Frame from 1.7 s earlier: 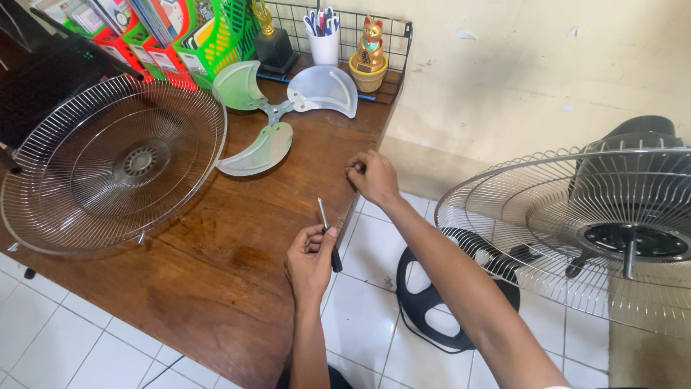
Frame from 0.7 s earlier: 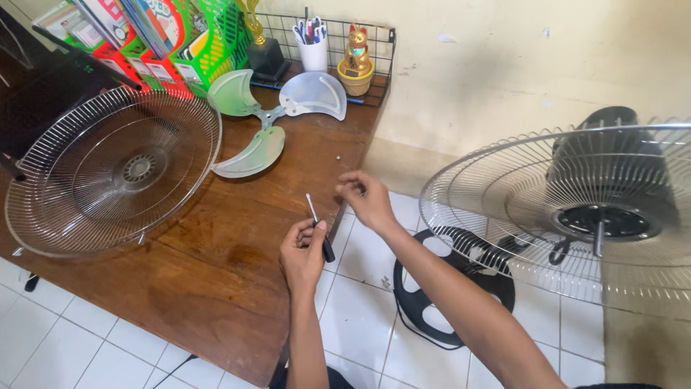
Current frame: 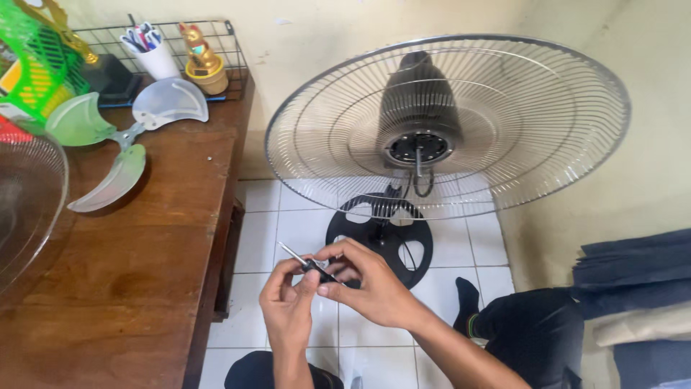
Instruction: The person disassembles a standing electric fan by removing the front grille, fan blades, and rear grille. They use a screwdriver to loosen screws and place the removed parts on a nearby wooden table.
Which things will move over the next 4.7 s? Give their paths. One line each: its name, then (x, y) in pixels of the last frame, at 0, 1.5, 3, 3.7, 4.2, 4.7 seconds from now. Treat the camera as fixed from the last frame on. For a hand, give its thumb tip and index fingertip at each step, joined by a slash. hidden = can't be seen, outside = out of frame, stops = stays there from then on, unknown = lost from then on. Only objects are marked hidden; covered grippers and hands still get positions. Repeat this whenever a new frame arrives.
black-handled screwdriver: (316, 268) (491, 261) (465, 172) (459, 184) stops
left hand: (318, 272)/(310, 262) (300, 189)/(272, 185) (424, 152)/(424, 156) stops
right hand: (322, 290)/(319, 259) (494, 283)/(487, 245) (470, 191)/(468, 162) (471, 190)/(458, 165) (466, 189)/(457, 168) (469, 184)/(459, 163)

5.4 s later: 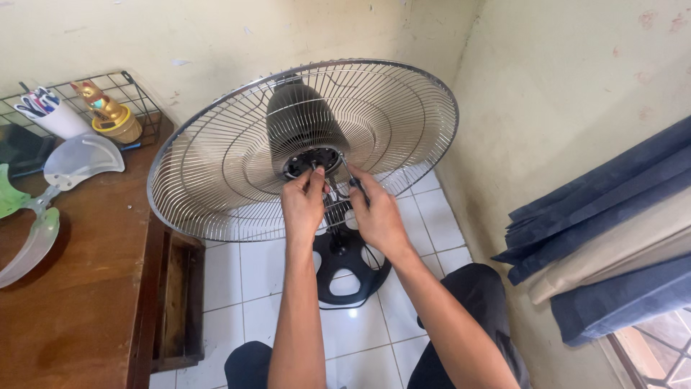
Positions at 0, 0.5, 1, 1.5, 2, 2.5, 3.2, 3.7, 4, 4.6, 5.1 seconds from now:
left hand: (320, 169)/(329, 183) (316, 166)/(327, 178) (317, 166)/(327, 175) (318, 165)/(328, 175) (317, 166)/(328, 172) (318, 165)/(328, 174) (316, 168)/(326, 173) (312, 170)/(321, 167) (308, 166)/(325, 168) (334, 174)/(346, 177) (347, 166)/(354, 168)
right hand: (353, 186)/(351, 162) (349, 179)/(366, 166) (353, 186)/(361, 179) (348, 189)/(355, 180) (350, 185)/(358, 178) (351, 180)/(362, 178) (351, 190)/(354, 174) (357, 183)/(359, 176) (356, 185)/(360, 174) (354, 188)/(360, 176) (358, 190)/(363, 182)

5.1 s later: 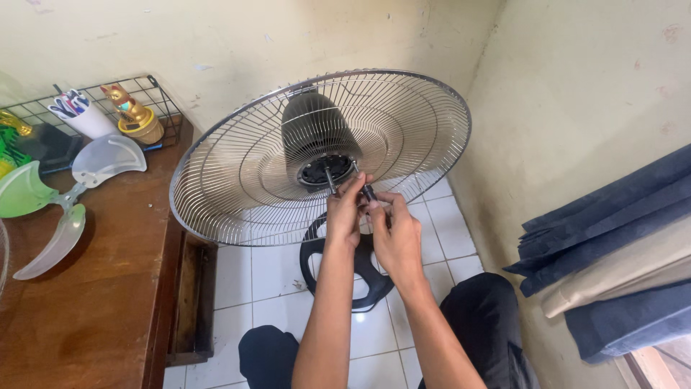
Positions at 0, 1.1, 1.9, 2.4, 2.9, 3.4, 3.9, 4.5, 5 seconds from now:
left hand: (363, 176)/(369, 178) (352, 179)/(359, 176) (335, 175)/(340, 184) (336, 176)/(340, 185) (336, 177)/(339, 183) stops

